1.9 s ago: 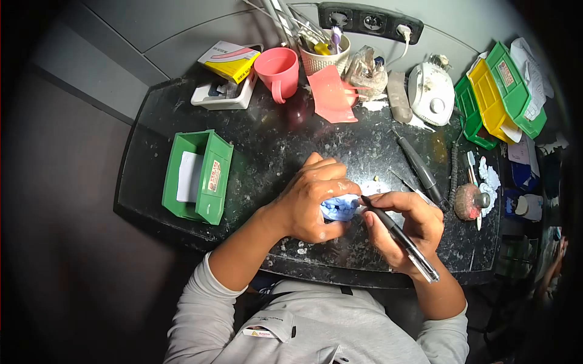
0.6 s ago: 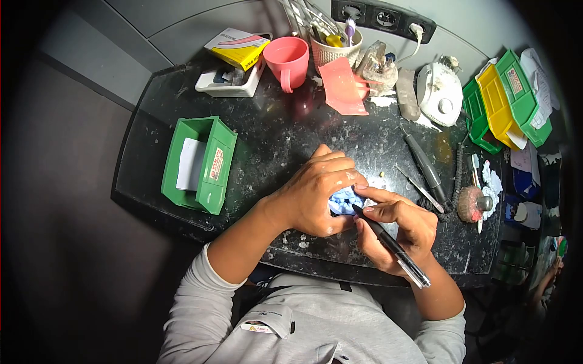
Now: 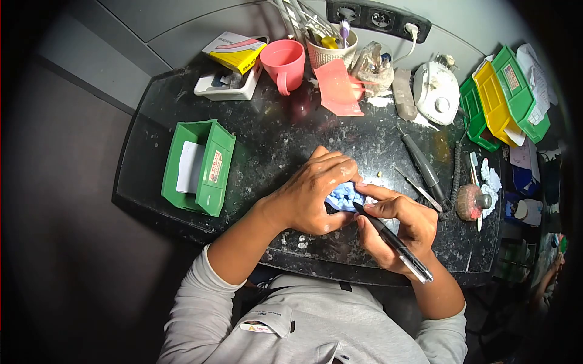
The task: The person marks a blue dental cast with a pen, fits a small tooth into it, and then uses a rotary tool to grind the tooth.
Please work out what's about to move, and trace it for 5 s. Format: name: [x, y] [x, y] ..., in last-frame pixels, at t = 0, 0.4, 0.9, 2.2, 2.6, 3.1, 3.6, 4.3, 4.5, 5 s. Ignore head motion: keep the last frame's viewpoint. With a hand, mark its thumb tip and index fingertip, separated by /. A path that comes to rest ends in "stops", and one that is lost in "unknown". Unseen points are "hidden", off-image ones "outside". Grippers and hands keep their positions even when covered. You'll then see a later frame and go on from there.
blue dental cast: [344, 197] [352, 187] [353, 173] [354, 166] [356, 167] [357, 167] [359, 171] [365, 181] stops
black pen: [393, 242] [416, 232] [424, 214] [419, 227] [418, 220] [417, 220] [417, 222] stops
left hand: [343, 212]/[357, 180] [352, 205]/[357, 170] [356, 194]/[362, 150] [352, 184]/[357, 143] [353, 183]/[359, 145] [354, 183]/[360, 147] [354, 185]/[363, 150] [362, 195]/[371, 159] stops
right hand: [364, 217]/[373, 212] [384, 201]/[396, 194] [396, 181]/[401, 164] [392, 199]/[401, 184] [392, 195]/[403, 180] [390, 195]/[403, 177] [388, 198]/[400, 185] [386, 198]/[400, 196] stops

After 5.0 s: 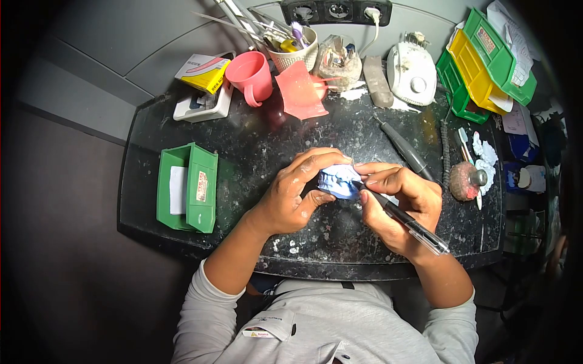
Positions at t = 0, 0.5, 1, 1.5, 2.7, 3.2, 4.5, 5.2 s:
left hand: [340, 196]/[342, 159] [340, 195]/[343, 159] [340, 195]/[344, 159] [334, 191]/[342, 158] [328, 185]/[344, 163] [329, 185]/[343, 162] [335, 191]/[342, 161] [335, 191]/[342, 161]

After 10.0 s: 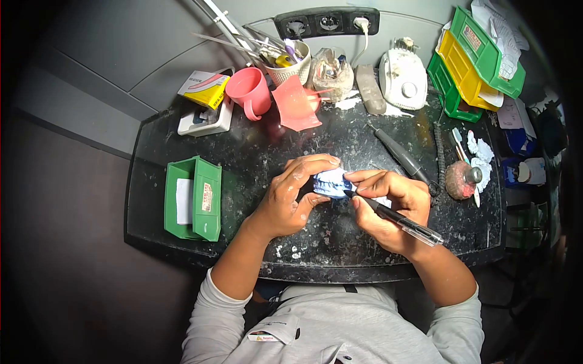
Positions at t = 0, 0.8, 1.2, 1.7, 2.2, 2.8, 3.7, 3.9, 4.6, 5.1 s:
black pen: [394, 217] [384, 213] [387, 209] [390, 206] [390, 206] [390, 206] [390, 206] [388, 206] [387, 207] [402, 196]
right hand: [354, 200]/[366, 196] [347, 195]/[358, 192] [349, 192]/[359, 190] [350, 191]/[357, 188] [350, 192]/[357, 188] [351, 191]/[358, 187] [351, 191]/[358, 183] [349, 191]/[356, 185] [348, 191]/[355, 185] [364, 177]/[373, 174]

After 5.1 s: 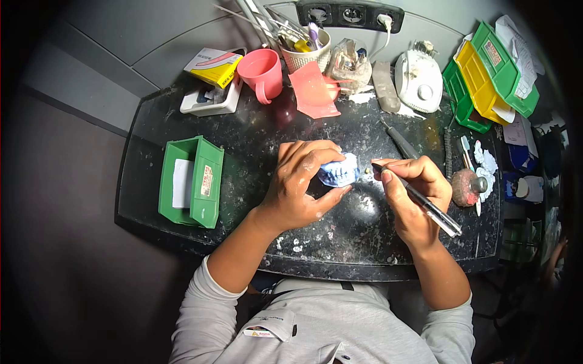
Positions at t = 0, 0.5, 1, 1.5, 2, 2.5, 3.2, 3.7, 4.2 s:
blue dental cast: [339, 170] [339, 169] [338, 170] [334, 178] [334, 181] stops
black pen: [417, 197] [414, 198] [405, 199] [399, 202] [396, 206] stops
right hand: [382, 174]/[391, 172] [378, 179]/[387, 171] [369, 180]/[377, 168] [364, 183]/[370, 168] [359, 190]/[365, 180] [357, 187]/[364, 181] [357, 186]/[364, 182] [355, 188]/[363, 184] [355, 190]/[363, 184]

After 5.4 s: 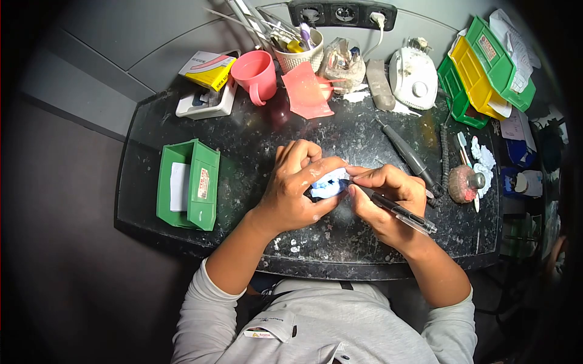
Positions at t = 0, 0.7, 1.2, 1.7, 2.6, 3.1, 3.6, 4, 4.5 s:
black pen: [389, 206] [388, 205] [390, 202] [390, 204] [386, 208] [387, 213] [375, 226] [373, 224] [369, 227]
left hand: [334, 191]/[342, 163] [333, 191]/[342, 162] [334, 190]/[343, 161] [332, 190]/[342, 163] [332, 191]/[342, 161] [333, 189]/[342, 144] [323, 190]/[340, 159] [320, 187]/[339, 157] [321, 186]/[333, 163]
right hand: [351, 188]/[358, 185] [350, 188]/[359, 186] [353, 184]/[359, 180] [351, 187]/[358, 183] [350, 188]/[360, 188] [350, 191]/[360, 187] [340, 197]/[352, 190] stops

